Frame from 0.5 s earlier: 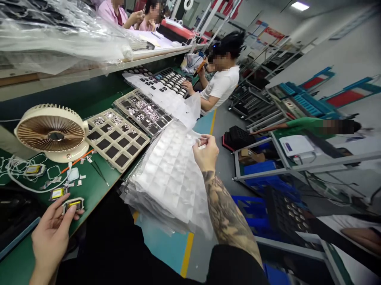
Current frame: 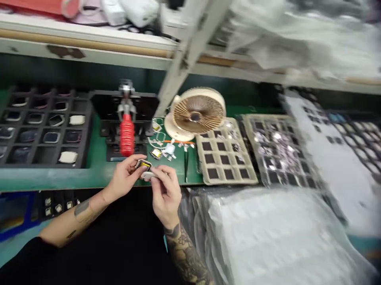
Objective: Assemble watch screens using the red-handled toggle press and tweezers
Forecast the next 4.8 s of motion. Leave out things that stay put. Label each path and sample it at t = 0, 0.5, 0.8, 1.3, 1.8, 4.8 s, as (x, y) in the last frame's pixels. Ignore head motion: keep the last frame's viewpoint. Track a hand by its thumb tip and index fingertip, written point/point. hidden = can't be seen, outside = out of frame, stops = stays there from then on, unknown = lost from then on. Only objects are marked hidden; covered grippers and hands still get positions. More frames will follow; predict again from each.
red-handled toggle press lever: (127, 135) (127, 135) (127, 135) (127, 135) (130, 20) (123, 137)
black tweezers: (186, 165) (186, 165) (186, 165) hidden hidden (179, 176)
watch case with yellow battery: (143, 165) (123, 161) (132, 162) (121, 157) (112, 162) hidden
watch case with yellow battery: (60, 105) (60, 105) (60, 105) (60, 105) (60, 105) (68, 143)
white watch cover: (148, 175) (126, 160) (132, 160) (121, 156) (112, 160) hidden
left hand: (148, 168)/(148, 158) (124, 165)/(126, 151) (130, 164)/(133, 153) (118, 152)/(123, 148) (117, 166)/(113, 158) (78, 148)/(62, 133)
right hand: (156, 181)/(153, 170) (132, 167)/(126, 158) (137, 164)/(135, 155) (139, 153)/(147, 136) (139, 148)/(143, 117) (180, 175)/(176, 167)

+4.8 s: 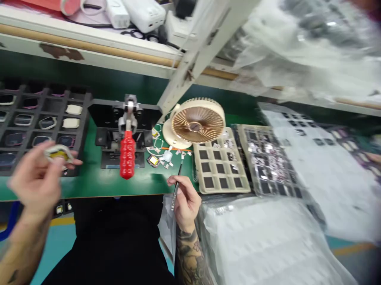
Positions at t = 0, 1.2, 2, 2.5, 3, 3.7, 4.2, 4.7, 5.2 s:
black tweezers: (176, 187) (157, 182) (182, 119) (183, 172) (179, 168) stops
watch case with yellow battery: (58, 154) (117, 172) (128, 173) (141, 178) (142, 181) (144, 183) (156, 187) (154, 183) (162, 189)
left hand: (70, 157)/(52, 140) (120, 174)/(121, 160) (130, 175)/(130, 165) (139, 183)/(139, 169) (143, 184)/(142, 168) (144, 186)/(142, 180) (157, 187)/(157, 190) (155, 184)/(151, 188) (163, 189)/(157, 193)
right hand: (177, 186)/(173, 177) (148, 183)/(147, 178) (178, 120)/(173, 120) (177, 176)/(182, 168) (253, 167)/(244, 162) (258, 158)/(248, 155) (177, 192)/(171, 188) (152, 192)/(156, 175) (161, 195)/(164, 182)

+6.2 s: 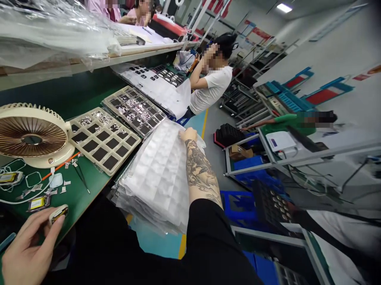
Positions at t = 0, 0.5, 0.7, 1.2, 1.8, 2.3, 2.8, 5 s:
watch case with yellow battery: (58, 214) (44, 224) (41, 226) (15, 237) outside outside outside outside
white watch cover: hidden hidden hidden (45, 223) outside outside outside outside
white foam sheet: (164, 170) (161, 174) (165, 174) outside stops
left hand: (65, 217)/(59, 211) (49, 225)/(43, 213) (44, 226)/(41, 213) (17, 243)/(25, 216) outside outside outside outside
right hand: (179, 129)/(184, 127) (172, 118)/(177, 114) (178, 115)/(181, 113) (68, 221)/(58, 212) outside outside unknown

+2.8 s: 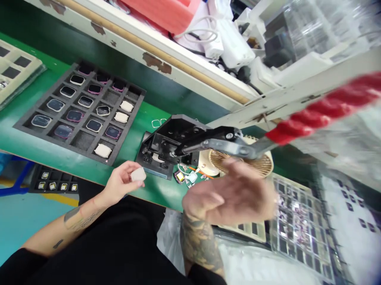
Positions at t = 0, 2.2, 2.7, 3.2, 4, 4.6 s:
black tweezers: (202, 194) (202, 194) (203, 192) (205, 189) (214, 212) (188, 204)
watch case with yellow battery: (157, 158) (123, 111) (133, 92) stops
watch case with yellow battery: (138, 176) (158, 158) hidden hidden hidden hidden
watch case with yellow battery: (103, 111) hidden hidden hidden (152, 177) (158, 181)
white watch cover: (157, 158) (123, 111) (133, 92) stops
white watch cover: (138, 174) (158, 157) hidden hidden hidden hidden
left hand: (143, 184)/(141, 171) (122, 111)/(125, 103) (134, 93)/(133, 88) unknown

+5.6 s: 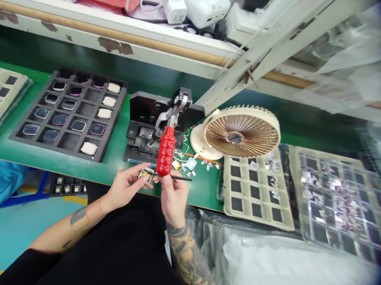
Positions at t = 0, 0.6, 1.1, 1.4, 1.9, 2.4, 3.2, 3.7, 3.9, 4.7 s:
black tweezers: (175, 177) (184, 191) (224, 125) (218, 185) (204, 180) (204, 180) (204, 180) (204, 180) (204, 180) (208, 174)
watch case with yellow battery: (146, 175) (146, 167) (150, 174) (152, 179) (158, 180) (158, 179) (166, 185) (170, 186) (172, 187) (163, 183)
left hand: (148, 178)/(150, 164) (147, 165)/(150, 161) (152, 176)/(153, 163) (154, 179)/(156, 174) (159, 183)/(160, 171) (158, 183)/(158, 173) (165, 189)/(169, 186) (171, 187)/(172, 186) (171, 191)/(176, 189) (164, 186)/(166, 181)
right hand: (164, 177)/(160, 176) (180, 188)/(177, 187) (217, 124)/(212, 121) (215, 181)/(214, 172) (263, 189)/(257, 178) (249, 156)/(256, 154) (179, 190)/(177, 183) (166, 194)/(177, 181) (180, 195)/(179, 188) (204, 180)/(202, 176)

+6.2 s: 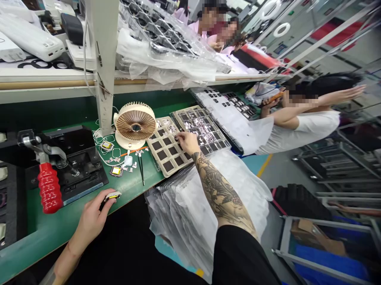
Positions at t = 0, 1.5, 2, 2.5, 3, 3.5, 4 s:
watch case with yellow battery: (112, 196) (123, 195) (129, 198) (124, 191) (125, 191) (126, 191) (113, 192)
white watch cover: hidden hidden hidden hidden hidden (277, 187) (121, 193)
left hand: (113, 199)/(115, 192) (127, 197)/(129, 192) (131, 198)/(133, 196) (131, 194)/(124, 183) unknown
right hand: (180, 138)/(176, 137) (131, 193)/(128, 191) (131, 208)/(129, 193) (262, 189)/(256, 188) (271, 180)/(281, 180) (284, 182)/(278, 179) (124, 198)/(122, 190)

